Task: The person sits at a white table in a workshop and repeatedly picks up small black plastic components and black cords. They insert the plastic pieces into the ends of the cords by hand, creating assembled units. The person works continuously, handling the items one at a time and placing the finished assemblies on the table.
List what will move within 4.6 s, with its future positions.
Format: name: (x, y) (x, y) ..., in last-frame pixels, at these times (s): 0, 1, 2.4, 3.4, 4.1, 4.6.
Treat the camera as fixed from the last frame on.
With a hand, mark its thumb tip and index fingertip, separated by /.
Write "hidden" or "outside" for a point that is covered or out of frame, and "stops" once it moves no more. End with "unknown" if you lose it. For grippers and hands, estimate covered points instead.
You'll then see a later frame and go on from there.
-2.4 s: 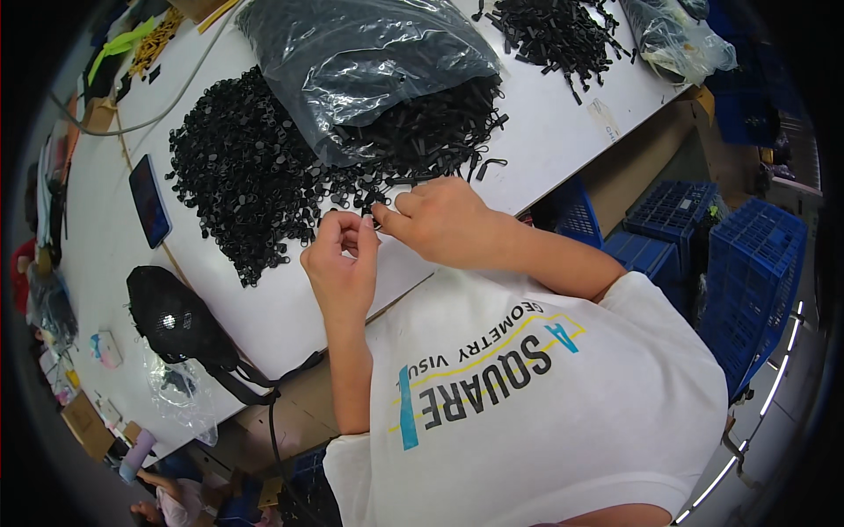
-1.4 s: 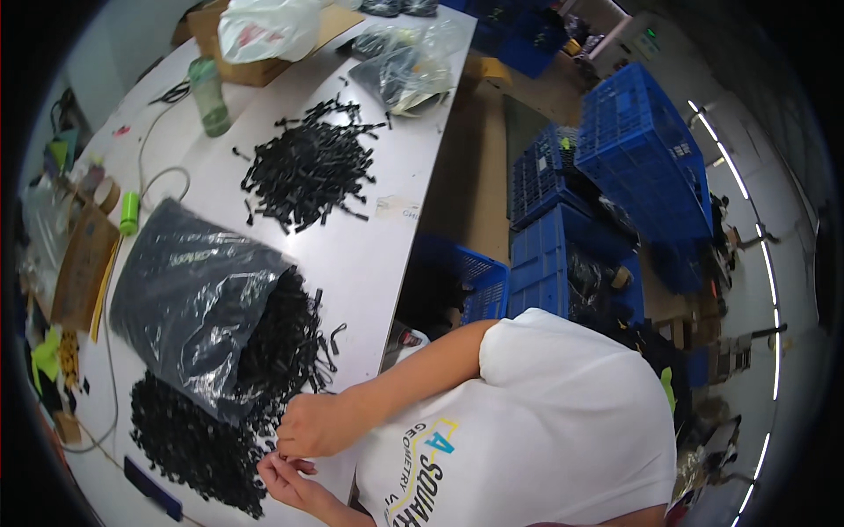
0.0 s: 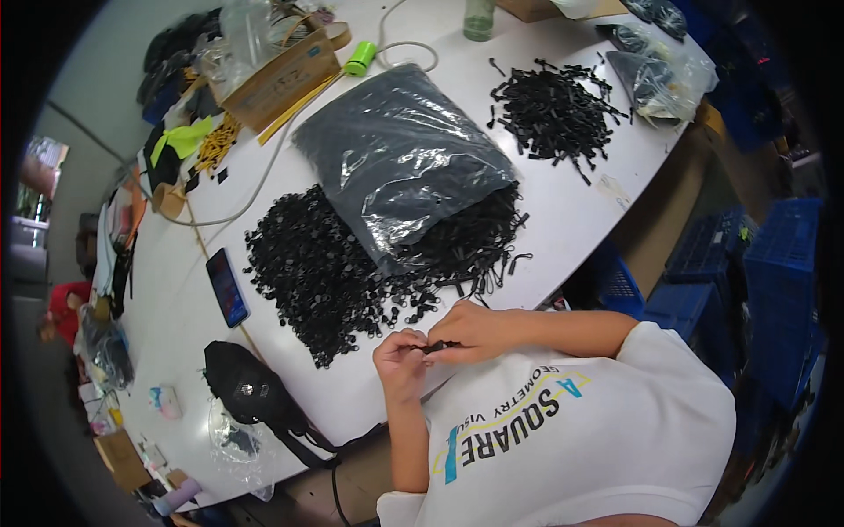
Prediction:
black zipper slider: (425, 349) (440, 316) (446, 340) hidden hidden hidden
black cord loop with pull tab: (442, 345) (448, 318) (435, 341) hidden hidden hidden
black zipper slider: hidden hidden hidden (408, 318) (416, 327) (422, 334)
left hand: (417, 350)/(417, 339) (426, 318)/(426, 316) (429, 342)/(421, 352) (404, 325)/(400, 322) (417, 331)/(416, 339) (420, 326)/(426, 331)
right hand: (438, 361)/(439, 352) (450, 325)/(460, 317) (459, 341)/(475, 334) (435, 290)/(440, 293) (443, 335)/(436, 327) (434, 339)/(442, 327)

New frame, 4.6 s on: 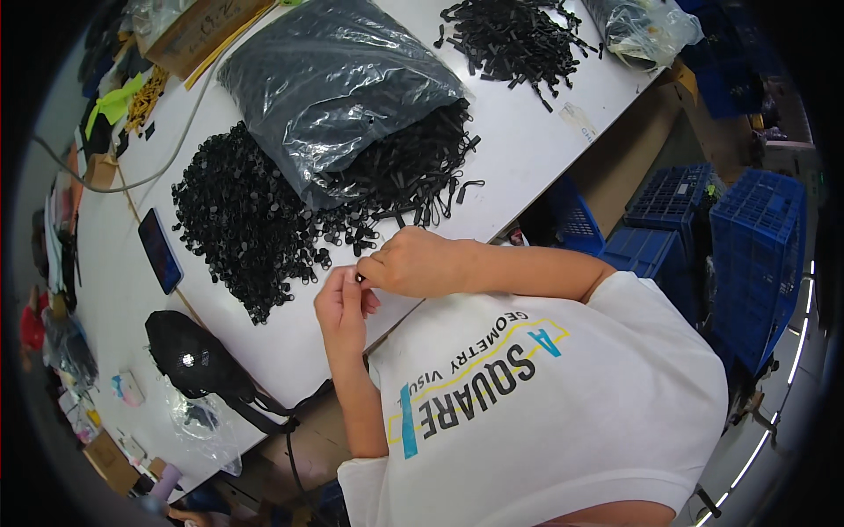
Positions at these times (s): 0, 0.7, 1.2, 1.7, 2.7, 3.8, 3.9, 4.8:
black zipper slider: (359, 278) (364, 304) (372, 285) (372, 275) (385, 268) hidden hidden hidden
black cord loop with pull tab: hidden (378, 301) (378, 286) (379, 274) (391, 269) hidden hidden hidden
black cord loop with pull tab: hidden hidden hidden hidden hidden (440, 39) (417, 65) (416, 203)
left hand: (356, 270)/(363, 275) (354, 298)/(359, 283) (364, 290)/(365, 271) (368, 284)/(365, 268) (385, 267)/(379, 268) (336, 271)/(334, 271) (331, 274)/(329, 275) (322, 274)/(317, 278)
right hand: (372, 283)/(381, 269) (384, 316)/(389, 302) (385, 291)/(390, 273) (384, 281)/(394, 269) (400, 271)/(415, 261) (473, 33)/(449, 14) (443, 60)/(415, 45) (393, 219)/(376, 217)

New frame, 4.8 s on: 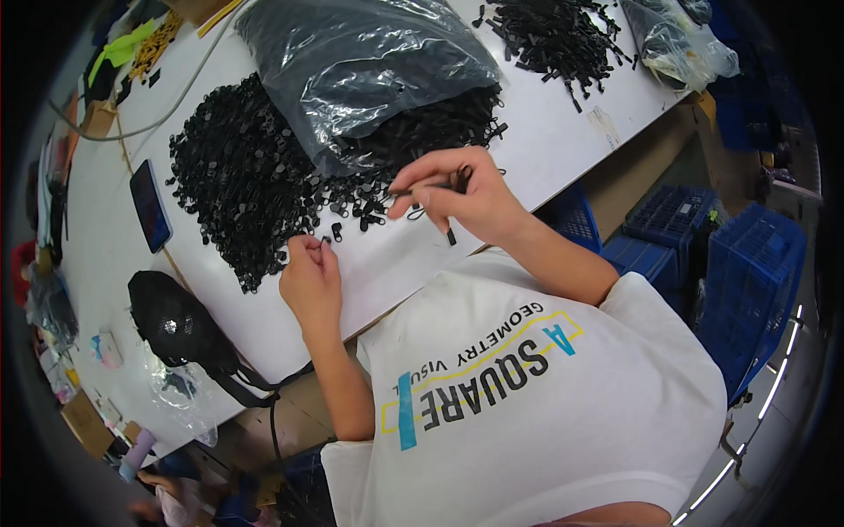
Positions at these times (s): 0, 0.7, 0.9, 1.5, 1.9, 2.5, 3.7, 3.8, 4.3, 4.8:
black zipper slider: (326, 241) (358, 262) (344, 248) (344, 233) (339, 253) (373, 291) (405, 337) (404, 338) (383, 302) (352, 295)
black cord loop with pull tab: (442, 184) (366, 248) (363, 256) (355, 240) (356, 237) (378, 290) (402, 330) (400, 333) (391, 298) (363, 300)
left hand: (322, 246)/(316, 249) (345, 272)/(343, 265) (334, 258)/(332, 253) (337, 242)/(334, 238) (329, 261)/(324, 258) (360, 293)/(357, 284) (394, 336)/(394, 326) (393, 340)/(393, 331) (376, 303)/(365, 301) (332, 283)/(351, 288)
right hand: (414, 198)/(396, 193) (389, 245)/(376, 241) (384, 251)/(382, 244) (366, 270)/(376, 258) (369, 250)/(365, 231) (391, 290)/(382, 281) (413, 334)/(410, 329) (410, 341)/(405, 336) (395, 315)/(395, 291) (377, 306)/(388, 292)

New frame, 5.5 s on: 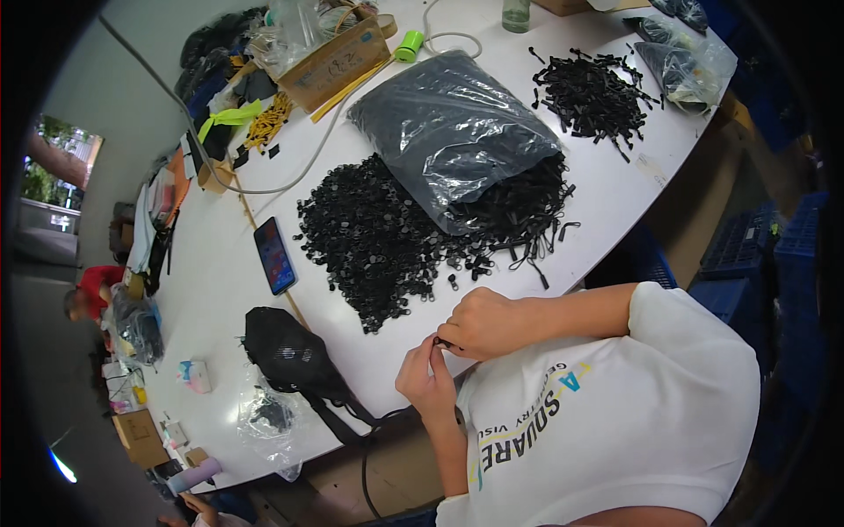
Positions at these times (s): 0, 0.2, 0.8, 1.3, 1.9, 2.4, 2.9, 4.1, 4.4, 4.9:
black zipper slider: (438, 341) (471, 314) (530, 243) (502, 248) (507, 249) (514, 290) hidden hidden hidden hidden
black cord loop with pull tab: (444, 344) (476, 317) (533, 247) (517, 252) (513, 254) (497, 296) hidden hidden hidden hidden
black zipper slider: (452, 281) (452, 281) (452, 281) (452, 281) (452, 281) (452, 281) (447, 283) (469, 299) (476, 295) (477, 293)
left hand: (436, 343)/(432, 336) (463, 320)/(464, 310) (520, 238)/(524, 231) (499, 245)/(487, 249) (502, 249)/(499, 249) (481, 309)/(470, 317) (445, 293)/(439, 291) (464, 307)/(460, 307) (470, 304)/(466, 302) (471, 303)/(467, 301)
right hand: (455, 347)/(462, 335) (483, 321)/(489, 309) (532, 254)/(538, 245) (509, 259)/(527, 257) (514, 259)/(528, 257) (526, 289)/(531, 284) (554, 196)/(536, 194) (581, 274)/(578, 257) (586, 272)/(583, 257) (577, 267)/(574, 259)

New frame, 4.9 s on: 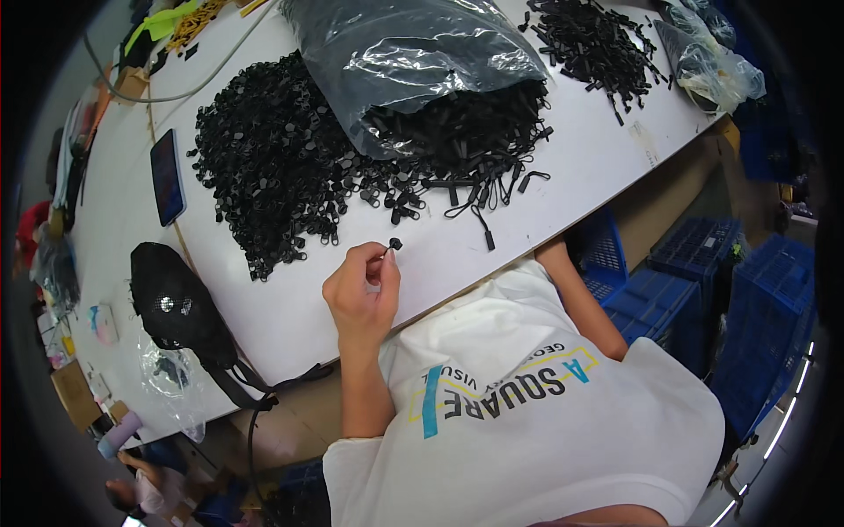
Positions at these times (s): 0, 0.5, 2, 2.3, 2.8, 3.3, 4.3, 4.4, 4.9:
black zipper slider: (394, 245) (399, 239) (409, 246) (407, 246) (411, 246) hidden hidden hidden (395, 255)
black cord loop with pull tab: hidden hidden (427, 236) (426, 245) (421, 247) hidden hidden hidden (413, 263)
left hand: (385, 255)/(380, 252) (388, 246)/(382, 245) (399, 249)/(391, 253) (398, 248)/(391, 252) (403, 248)/(395, 253) (398, 253)/(391, 266) (393, 269)/(388, 284) (379, 265)/(372, 275) (386, 256)/(387, 244)
right hand: (527, 224)/(525, 215) (547, 248)/(549, 250) (434, 248)/(422, 227) (440, 253)/(427, 235) (440, 257)/(426, 239) (426, 273)/(427, 263) (408, 283)/(411, 273) (414, 287)/(416, 274) (407, 280)/(408, 263)

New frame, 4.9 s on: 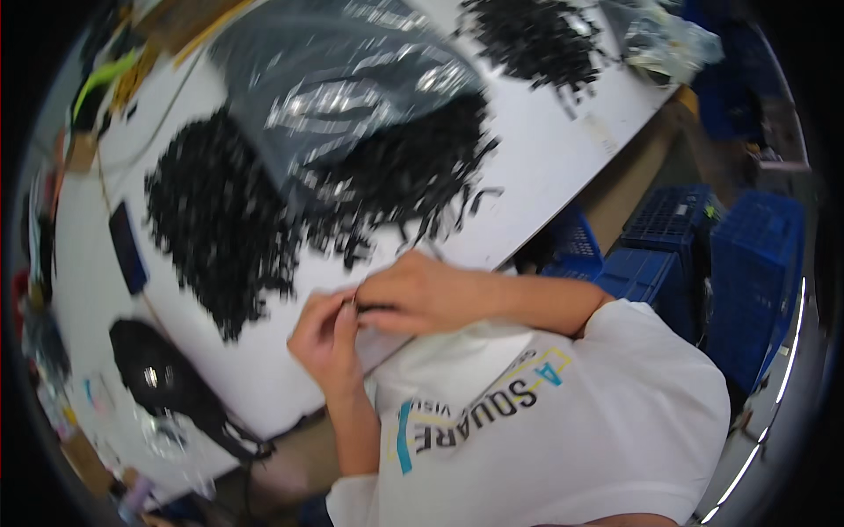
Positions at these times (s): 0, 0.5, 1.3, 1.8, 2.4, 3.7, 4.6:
black zipper slider: (355, 304) (365, 296) (377, 289) (378, 282) (317, 295) (365, 327) (380, 319)
black cord loop with pull tab: (374, 307) (387, 297) (391, 292) (390, 286) (343, 292) (394, 333) (395, 319)
black cord loop with pull tab: hidden hidden hidden hidden (392, 303) (365, 298) (365, 298)
left hand: (347, 304)/(346, 291) (358, 300)/(352, 293) (363, 292)/(363, 283) (367, 290)/(364, 278) (315, 293)/(311, 293) (353, 334)/(353, 327) (375, 311)/(366, 314)
right hand: (371, 326)/(370, 307) (379, 312)/(375, 298) (394, 298)/(389, 286) (393, 295)/(390, 281) (413, 288)/(396, 294) (389, 336)/(399, 318) (395, 323)/(404, 315)

